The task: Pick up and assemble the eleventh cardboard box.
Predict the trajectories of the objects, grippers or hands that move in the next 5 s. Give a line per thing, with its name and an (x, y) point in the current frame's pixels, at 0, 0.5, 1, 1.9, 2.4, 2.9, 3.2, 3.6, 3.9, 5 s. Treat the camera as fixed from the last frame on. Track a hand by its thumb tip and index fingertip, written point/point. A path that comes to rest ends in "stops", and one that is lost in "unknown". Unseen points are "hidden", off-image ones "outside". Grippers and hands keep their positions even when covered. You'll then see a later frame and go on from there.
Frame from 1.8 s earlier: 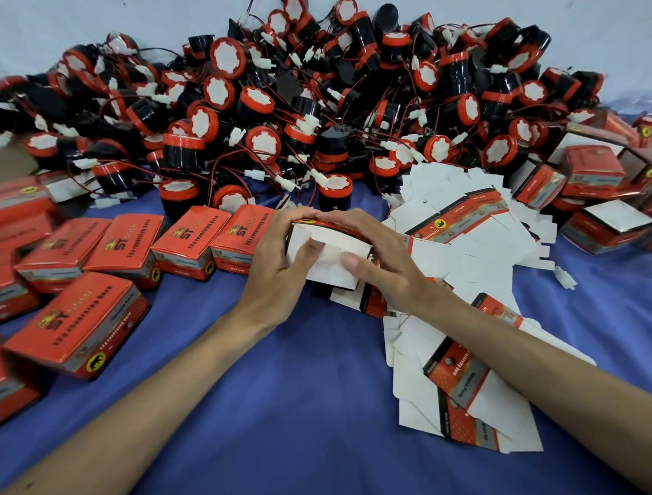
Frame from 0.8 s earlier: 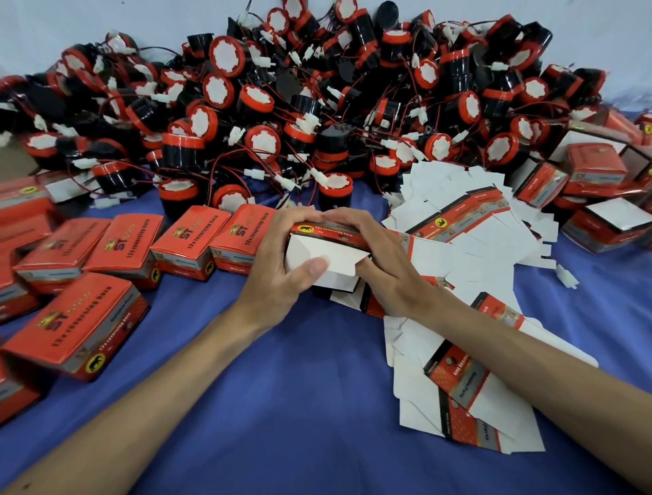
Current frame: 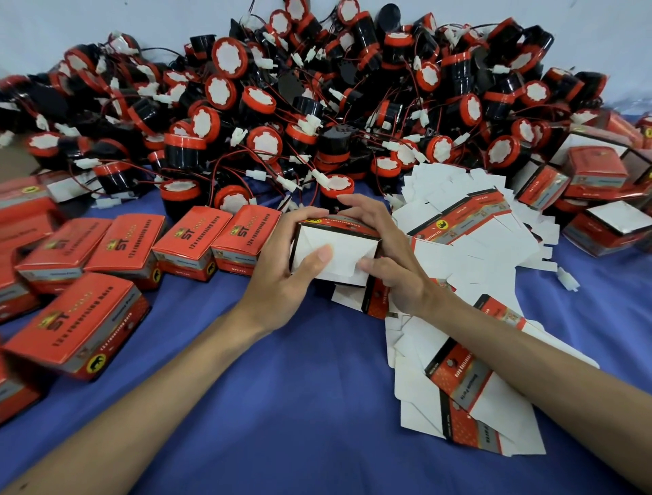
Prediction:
red cardboard box (eleventh): (335, 251) (334, 250) (331, 252) (333, 236) (327, 241) (328, 244) (329, 243) (325, 247) (321, 252) (315, 252)
left hand: (332, 244)/(329, 213) (328, 240)/(323, 212) (329, 237)/(322, 212) (327, 243)/(301, 199) (318, 253)/(320, 221) (334, 269)/(322, 219) (324, 252)/(324, 213) (321, 253)/(314, 210) (318, 247)/(310, 204) (317, 241)/(301, 198)
right hand: (353, 251)/(339, 196) (335, 245)/(340, 198) (334, 241)/(336, 199) (330, 247)/(346, 204) (321, 266)/(336, 217) (323, 265)/(330, 216) (327, 259)/(335, 217) (325, 274)/(326, 227) (325, 276)/(316, 231) (327, 282)/(320, 244)

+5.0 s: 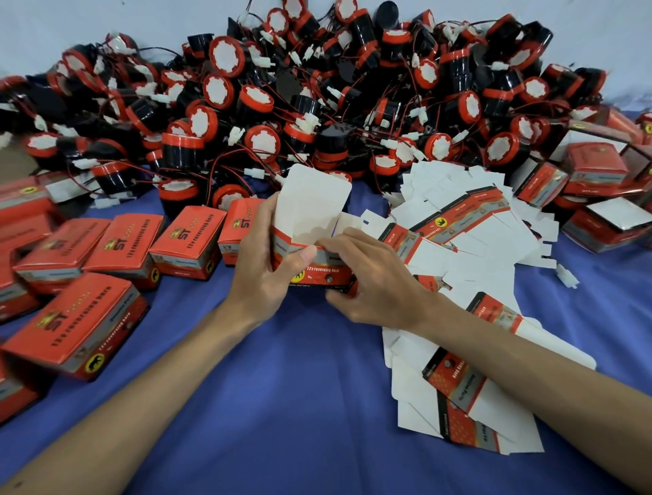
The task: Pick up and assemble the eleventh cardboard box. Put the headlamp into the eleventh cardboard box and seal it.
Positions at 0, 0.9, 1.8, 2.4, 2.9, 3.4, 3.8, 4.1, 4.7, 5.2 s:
red cardboard box (eleventh): (313, 251) (311, 250) (311, 250) (302, 249) (299, 259) (308, 234) (312, 245) (309, 237) stops
black and red headlamp: (339, 178) (339, 178) (339, 178) (339, 178) (332, 184) (404, 76) (280, 220) (288, 201) (211, 191) hidden
left hand: (314, 239)/(299, 197) (313, 237)/(298, 194) (314, 239)/(300, 196) (286, 249)/(281, 210) (298, 237)/(239, 163) (324, 237)/(311, 207) (325, 253)/(321, 220) (323, 244)/(265, 172) (214, 205)/(203, 172) (334, 271)/(318, 216)
right hand: (325, 281)/(318, 243) (322, 281)/(317, 242) (320, 283)/(316, 243) (343, 230)/(338, 191) (318, 196)/(331, 173) (405, 89)/(433, 33) (292, 230)/(279, 185) (282, 224)/(295, 171) (299, 263)/(308, 287) (308, 204)/(311, 192)

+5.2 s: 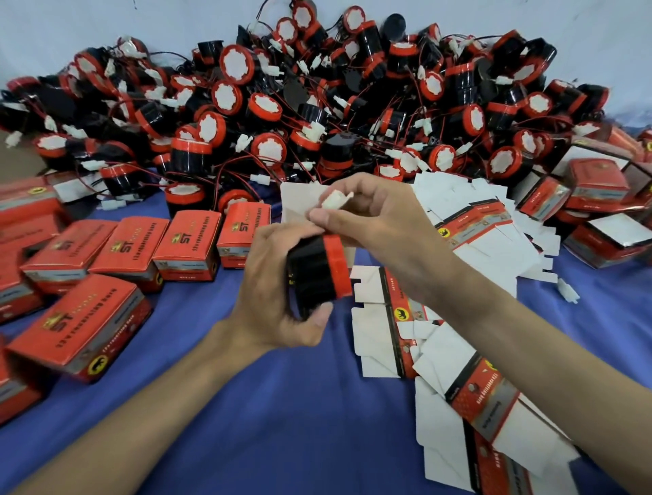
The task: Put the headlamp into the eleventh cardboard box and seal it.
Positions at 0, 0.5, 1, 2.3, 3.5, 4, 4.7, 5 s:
red cardboard box (eleventh): (316, 245) (316, 245) (330, 266) (328, 250) (329, 251) (330, 252) (332, 256) (333, 257)
black and red headlamp: (319, 270) (304, 241) (320, 218) hidden hidden hidden (334, 258) hidden
left hand: (339, 281)/(325, 225) (332, 258)/(279, 192) (309, 246)/(303, 207) (289, 262)/(294, 236) (303, 259)/(310, 229) (307, 248)/(311, 227) (320, 250)/(336, 234) (325, 253)/(297, 189)
right hand: (314, 214)/(318, 202) (288, 256)/(273, 200) (316, 241)/(285, 209) (300, 272)/(292, 251) (314, 263)/(306, 267) (308, 275)/(304, 272) (341, 240)/(368, 249) (329, 247)/(346, 260)

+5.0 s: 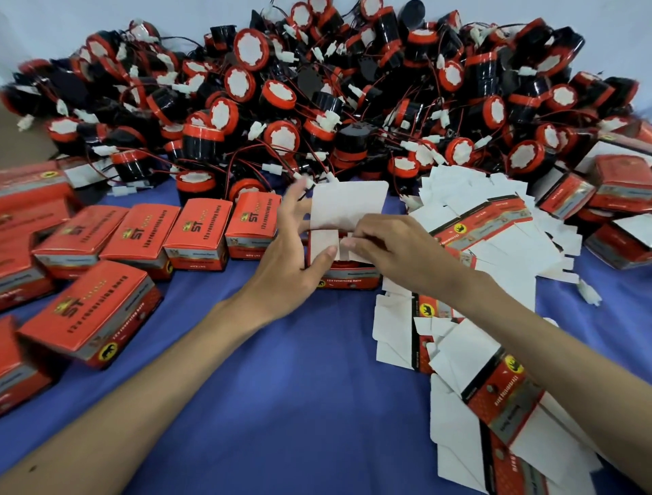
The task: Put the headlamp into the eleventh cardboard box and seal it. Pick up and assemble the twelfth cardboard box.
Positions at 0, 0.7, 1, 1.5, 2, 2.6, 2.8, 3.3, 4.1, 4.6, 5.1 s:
red cardboard box (eleventh): (345, 250) (343, 261) (341, 257) (340, 259) (340, 260) (340, 260) (342, 259) (320, 251) (276, 261) stops
red cardboard box (twelfth): (426, 314) (426, 314) (426, 314) (426, 314) (426, 314) (426, 314) (426, 314) (426, 314) (410, 296) (413, 277) (409, 290)
left hand: (338, 246)/(312, 179) (336, 238)/(340, 224) (331, 243)/(337, 218) (329, 252)/(333, 226) (331, 256)/(335, 228) (332, 258)/(335, 234) (342, 264)/(336, 231) (338, 262)/(326, 232) (371, 260)/(374, 231) (368, 270)/(374, 253) (358, 259)/(376, 249)
right hand: (342, 240)/(360, 253) (368, 226)/(349, 215) (357, 238)/(349, 213) (348, 248)/(346, 227) (354, 244)/(349, 227) (347, 258)/(345, 233) (353, 265)/(346, 236) (358, 263)/(359, 233) (360, 230)/(366, 209) (353, 209)/(348, 209) (358, 226)/(365, 213)

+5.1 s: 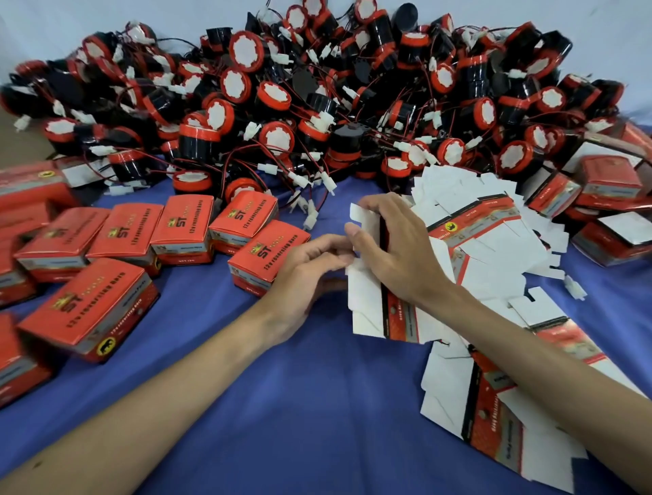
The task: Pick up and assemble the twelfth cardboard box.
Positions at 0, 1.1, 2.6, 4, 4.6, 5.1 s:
red cardboard box (twelfth): (397, 283) (380, 274) (375, 241) (367, 243) (370, 246) (374, 247)
left hand: (351, 256)/(368, 246) (354, 273)/(371, 263) (398, 301)/(366, 206) (352, 265)/(364, 217) (371, 263)/(354, 208) (369, 257)/(357, 210)
right hand: (350, 223)/(358, 211) (325, 262)/(326, 212) (393, 266)/(381, 233) (386, 240)/(383, 199) (392, 255)/(387, 198) (389, 250)/(385, 211)

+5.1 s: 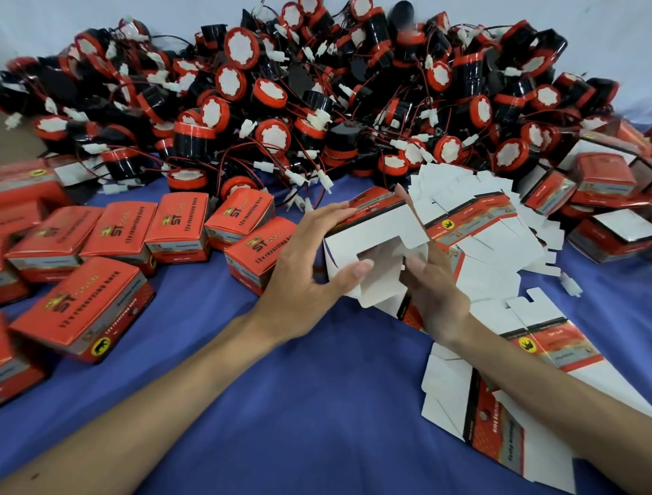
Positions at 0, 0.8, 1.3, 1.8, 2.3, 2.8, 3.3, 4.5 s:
red cardboard box (twelfth): (372, 245) (362, 250) (368, 249) (363, 244) (360, 245) (362, 245) (359, 245) (347, 231)
left hand: (366, 254)/(355, 208) (358, 241)/(347, 210) (368, 250)/(361, 216) (376, 262)/(359, 213) (353, 245)/(328, 222) (355, 248)/(352, 218) (366, 250)/(355, 217) (329, 226)/(309, 180)
right hand: (387, 247)/(382, 209) (371, 246)/(383, 198) (377, 244)/(393, 212) (387, 241)/(389, 202) (382, 239)/(390, 204) (372, 247)/(387, 213) (370, 251)/(389, 209) (340, 282)/(311, 209)

